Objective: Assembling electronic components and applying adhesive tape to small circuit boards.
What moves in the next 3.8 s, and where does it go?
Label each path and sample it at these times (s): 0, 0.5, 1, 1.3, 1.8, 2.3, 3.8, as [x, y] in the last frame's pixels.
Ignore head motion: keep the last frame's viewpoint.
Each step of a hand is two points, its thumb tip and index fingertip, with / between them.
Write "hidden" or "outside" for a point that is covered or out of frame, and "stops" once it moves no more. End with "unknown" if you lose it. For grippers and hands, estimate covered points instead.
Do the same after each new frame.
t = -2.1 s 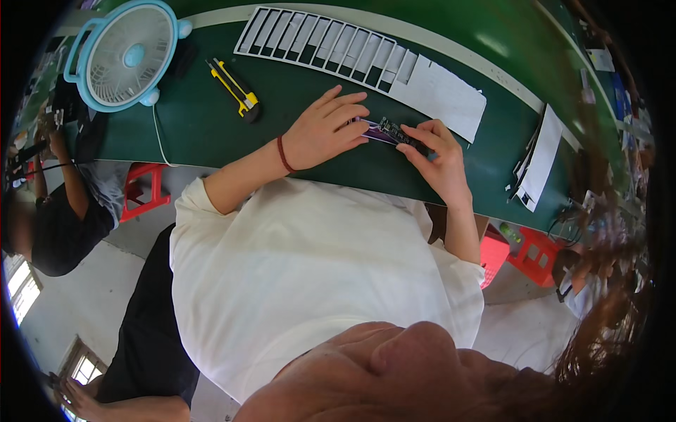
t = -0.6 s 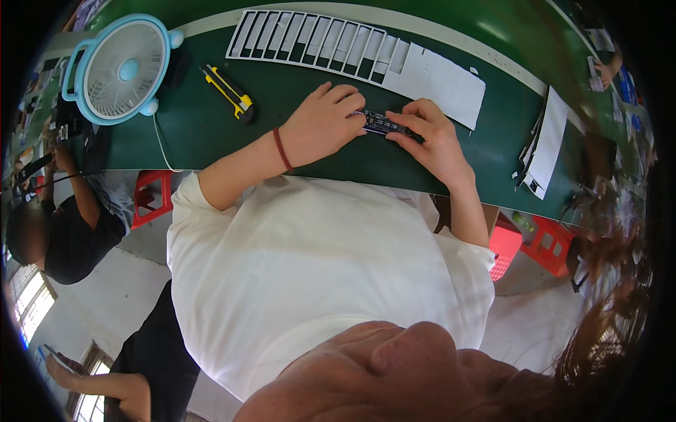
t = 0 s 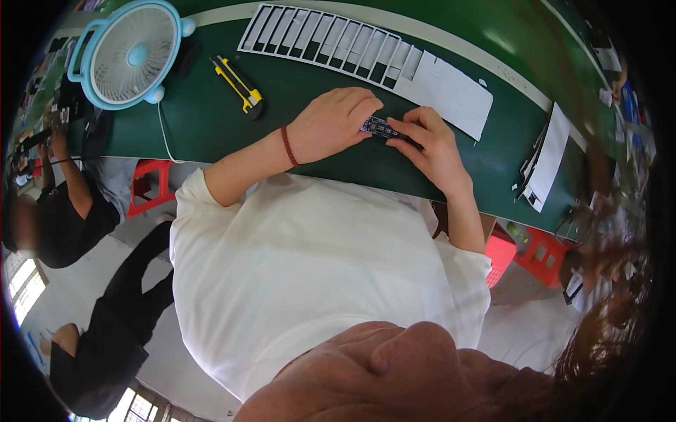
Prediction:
purple handheld fan assembly with circuit board: [374, 126] [375, 130] [411, 159] [501, 56] outside outside outside
purple handheld fan assembly with circuit board: hidden hidden outside outside outside outside [377, 143]
left hand: [365, 133]/[378, 105] [365, 134]/[378, 128] [388, 170]/[400, 114] [378, 121]/[389, 88] [378, 126]/[393, 101] [377, 121]/[391, 97] [371, 143]/[381, 110]
right hand: [392, 145]/[389, 124] [394, 146]/[399, 122] [371, 167]/[383, 129] [437, 89]/[443, 50] outside [443, 0]/outside [432, 108]/[439, 100]

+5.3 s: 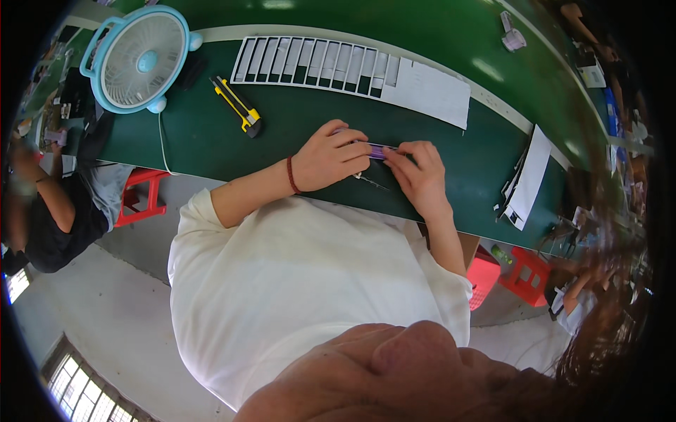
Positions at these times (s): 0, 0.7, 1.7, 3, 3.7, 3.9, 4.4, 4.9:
left hand: [357, 165]/[361, 161] [374, 119]/[379, 106] [378, 144]/[386, 128] [356, 169]/[373, 159] [357, 167]/[372, 159] [368, 169]/[376, 164] [359, 168]/[366, 157] [359, 163]/[361, 152]
right hand: [392, 164]/[389, 152] [390, 88]/[388, 84] [406, 142]/[406, 137] [391, 151]/[395, 150] [399, 156]/[398, 152] [405, 151]/[404, 149] [498, 152]/[498, 133] [391, 174]/[391, 150]

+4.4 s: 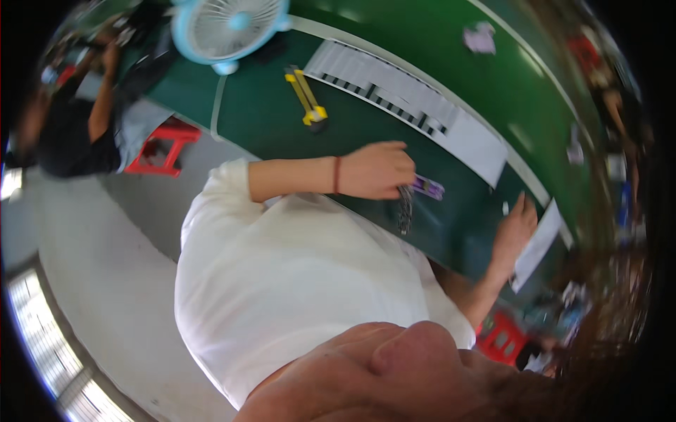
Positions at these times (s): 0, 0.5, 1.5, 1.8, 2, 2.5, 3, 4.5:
purple handheld fan assembly with circuit board: [418, 185] [423, 186] [423, 181] [426, 182] [428, 183] [453, 210] [541, 110] [580, 143]
purple handheld fan assembly with circuit board: [480, 39] [480, 39] [480, 39] [480, 39] [480, 39] [480, 39] [480, 39] [471, 214]
left hand: [396, 194]/[406, 186] [398, 190]/[403, 180] [394, 189]/[406, 177] [396, 188]/[413, 178] [394, 189]/[407, 185] [406, 235]/[441, 188] [404, 197]/[426, 183] [413, 208]/[444, 167]
right hand: [515, 216]/[520, 199] [422, 209]/[430, 187] [419, 206]/[425, 190] [411, 200]/[416, 184] [407, 205]/[417, 186] [394, 213]/[421, 188] [530, 120]/[529, 98] [440, 197]/[460, 190]

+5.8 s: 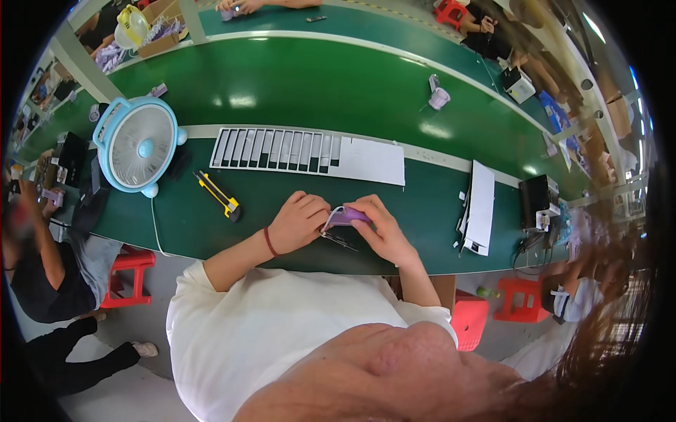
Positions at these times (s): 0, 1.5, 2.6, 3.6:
small black adhesive foam pad: hidden hidden [360, 171] [354, 208]
left hand: [322, 227]/[327, 220] [328, 192]/[326, 179] [337, 198]/[335, 183] [340, 213]/[345, 207]
right hand: [354, 225]/[348, 209] [340, 167]/[338, 164] [362, 168]/[361, 169] [360, 212]/[360, 206]

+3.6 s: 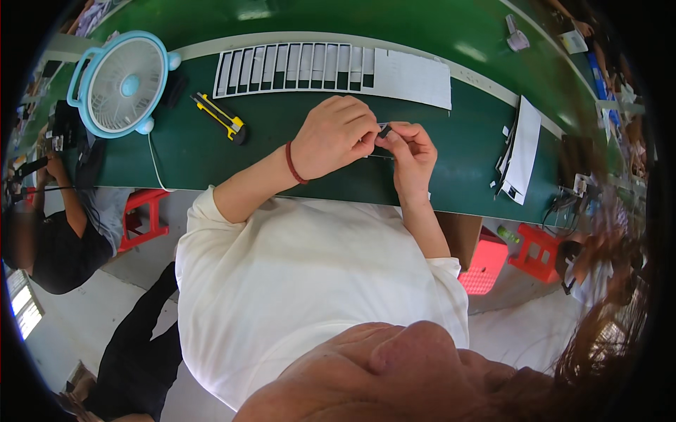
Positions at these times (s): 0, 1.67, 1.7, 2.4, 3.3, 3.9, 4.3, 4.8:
purple handheld fan assembly with circuit board: [374, 151] [362, 133] [361, 134] [365, 135] [360, 139] stops
left hand: [367, 136]/[374, 129] [347, 152]/[357, 149] [346, 152]/[357, 149] [347, 152]/[356, 149] [351, 151]/[357, 138] [347, 148]/[350, 145] [350, 151]/[364, 124] [350, 150]/[362, 137]
right hand: [390, 135]/[391, 128] [394, 138]/[391, 130] [394, 139]/[390, 132] [402, 132]/[403, 125] [387, 158]/[392, 140] [384, 158]/[383, 137] [375, 157]/[372, 137] [370, 158]/[372, 133]

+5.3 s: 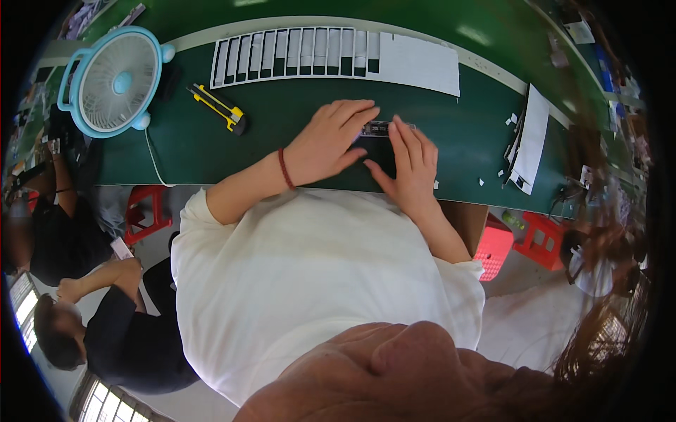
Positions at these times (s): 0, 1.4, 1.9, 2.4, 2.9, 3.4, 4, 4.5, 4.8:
purple handheld fan assembly with circuit board: [373, 129] outside stops
purple handheld fan assembly with circuit board: hidden outside [431, 128] [374, 131] [380, 115] [388, 126] [377, 140] [378, 135] [374, 138]
left hand: [358, 149]/[377, 116] [365, 129]/[374, 102] [372, 149]/[383, 97] [350, 153]/[370, 120] [364, 136]/[366, 110] [372, 134]/[370, 127] [357, 144]/[367, 141] [364, 150]/[370, 144] [361, 111]/[367, 96]
right hand: [370, 162]/[386, 124] [405, 2]/outside [399, 133]/[426, 114] [422, 120]/[417, 103] [423, 143]/[419, 132] [410, 118]/[410, 105] [394, 146]/[393, 132] [403, 120]/[401, 110] [377, 72]/[374, 68]

